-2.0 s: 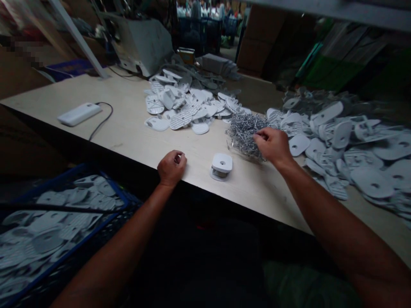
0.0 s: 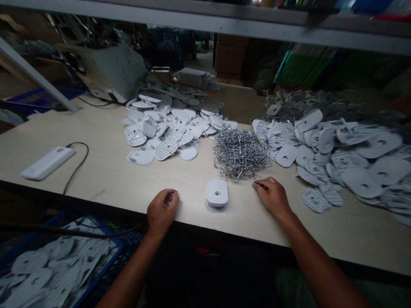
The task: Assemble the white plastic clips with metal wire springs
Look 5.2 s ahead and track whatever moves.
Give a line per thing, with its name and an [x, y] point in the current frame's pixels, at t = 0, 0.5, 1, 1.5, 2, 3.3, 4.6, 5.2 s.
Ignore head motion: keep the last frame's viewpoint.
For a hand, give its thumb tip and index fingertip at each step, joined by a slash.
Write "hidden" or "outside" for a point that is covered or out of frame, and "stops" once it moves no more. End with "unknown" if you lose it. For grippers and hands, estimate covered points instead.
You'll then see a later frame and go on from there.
metal wire spring: [258, 181] [263, 186] [251, 192] [225, 226] [215, 221] [216, 218] [224, 212] hidden
left hand: [177, 194]/[177, 194] [189, 209]/[190, 206] [213, 225]/[216, 222] [222, 232]/[224, 227] [213, 223]/[214, 227] [211, 213]/[211, 207] [212, 206]/[219, 197] [217, 206]/[217, 196]
right hand: [256, 185]/[256, 185] [271, 184]/[271, 188] [258, 187]/[260, 189] [234, 215]/[234, 220] [222, 219]/[221, 212] [220, 216]/[228, 214] [230, 212]/[235, 198] [232, 206]/[232, 197]

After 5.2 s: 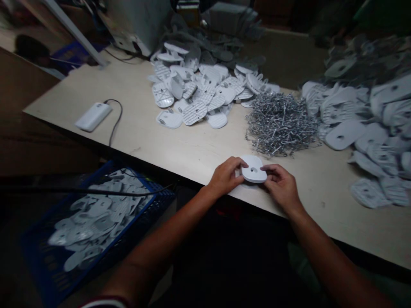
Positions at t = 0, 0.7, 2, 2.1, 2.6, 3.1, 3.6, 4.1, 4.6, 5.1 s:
white two-piece plastic clip: [253, 170] [205, 179] hidden hidden hidden hidden hidden hidden hidden hidden
white ribbed plastic clip half: [217, 119] [217, 119] [217, 119] [217, 119] [217, 119] [213, 145] [215, 154] [215, 154] [215, 158] [216, 190]
white ribbed plastic clip half: hidden hidden hidden hidden [218, 97] [218, 97] [216, 134] [224, 119] [225, 123] [225, 123]
left hand: [245, 177]/[247, 168] [210, 195]/[214, 178] [153, 183]/[170, 173] [175, 185]/[190, 178] [187, 196]/[198, 192] [190, 193]/[200, 190] [204, 194]/[212, 192] [206, 199]/[213, 197] [199, 187]/[207, 187] [210, 169]/[224, 163]
right hand: [262, 179]/[263, 171] [232, 183]/[230, 165] [230, 172]/[233, 167] [228, 170]/[232, 163] [223, 136]/[220, 121] [217, 161]/[214, 153] [221, 143]/[223, 127] [228, 111]/[231, 106] [224, 148]/[223, 149] [225, 181]/[225, 175]

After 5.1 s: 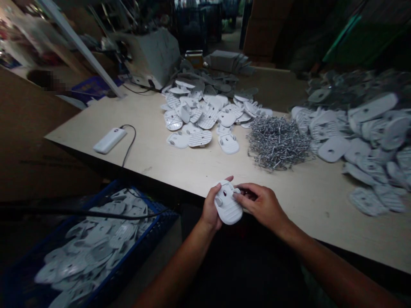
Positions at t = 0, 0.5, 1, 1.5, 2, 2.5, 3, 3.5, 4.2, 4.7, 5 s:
white ribbed plastic clip half: [228, 203] [230, 202] [234, 207] [233, 208] [234, 210] [232, 208] [239, 206] [240, 207] [236, 205] [236, 208] [232, 197]
white plastic clip half with hole: [367, 202] [362, 192] [352, 192] [326, 189] [342, 210] [294, 193] [271, 208] [268, 205] [257, 205] [252, 208] [245, 197]
left hand: [220, 184]/[231, 178] [230, 184]/[233, 181] [237, 189]/[237, 185] [235, 190]/[237, 186] [235, 190]/[239, 186] [227, 185]/[234, 180] [233, 185]/[242, 179] [234, 188]/[241, 181] [229, 188]/[241, 181] [231, 191]/[239, 185] [228, 185]/[235, 175]
right hand: [234, 195]/[233, 189] [347, 189]/[358, 187] [341, 189]/[345, 193] [322, 200]/[334, 183] [341, 214]/[336, 201] [282, 202]/[293, 175] [271, 223]/[265, 190] [261, 223]/[264, 185] [250, 228]/[257, 187] [246, 228]/[252, 188] [239, 219]/[246, 180]

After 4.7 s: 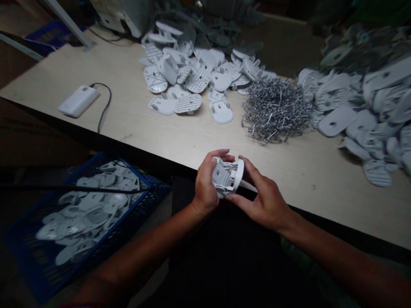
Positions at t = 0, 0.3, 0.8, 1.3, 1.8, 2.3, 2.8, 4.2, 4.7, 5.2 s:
white ribbed plastic clip half: [221, 177] [217, 166] [211, 153] [215, 152] [221, 157] stops
white plastic clip half with hole: [236, 176] [230, 165] [219, 148] [218, 144] [222, 146] stops
left hand: [215, 158]/[226, 153] [212, 151]/[221, 141] [214, 146]/[207, 136] [212, 157]/[206, 139] [202, 142]/[199, 132] [191, 136]/[190, 131] [199, 145]/[199, 142] [196, 145]/[195, 135] stops
right hand: [228, 197]/[239, 155] [222, 187]/[232, 145] [251, 154]/[255, 132] [305, 126]/[305, 133] [311, 134]/[309, 141] [314, 142]/[306, 146] [315, 142]/[306, 142] [334, 143]/[327, 138] [337, 144]/[332, 140] unknown

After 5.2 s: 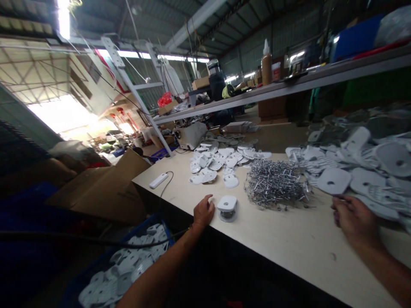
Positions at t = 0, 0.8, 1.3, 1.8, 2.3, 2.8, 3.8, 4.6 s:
tangled bunch of metal wire springs: [276, 182] [276, 182] [276, 182] [273, 180] [272, 178] [270, 179] stops
left hand: [211, 203]/[212, 196] [208, 206]/[210, 199] [207, 216]/[209, 208] [208, 216]/[211, 209] [207, 217]/[210, 209] [207, 217]/[211, 209] stops

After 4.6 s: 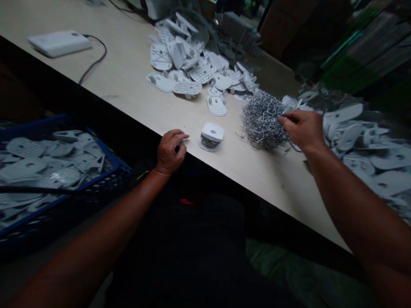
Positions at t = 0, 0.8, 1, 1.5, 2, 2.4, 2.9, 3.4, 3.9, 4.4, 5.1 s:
metal wire spring: hidden hidden hidden hidden hidden [286, 127] [240, 139] [207, 161] [204, 157] stops
left hand: [182, 143]/[189, 138] [182, 144]/[189, 141] [183, 144]/[190, 141] [182, 144]/[189, 143] [185, 145]/[190, 142] [187, 146]/[190, 136] [197, 144]/[200, 143] [206, 157]/[204, 159] [201, 153]/[198, 154] [203, 153]/[201, 154] [202, 153]/[200, 149]
right hand: [279, 118]/[279, 116] [277, 140]/[276, 137] [264, 150]/[260, 148] [275, 134]/[276, 133] [272, 135]/[273, 124] [284, 128]/[291, 120] [251, 151]/[244, 147] [221, 171]/[210, 172] [209, 159]/[210, 158] [209, 154]/[211, 154] [208, 152]/[211, 154]

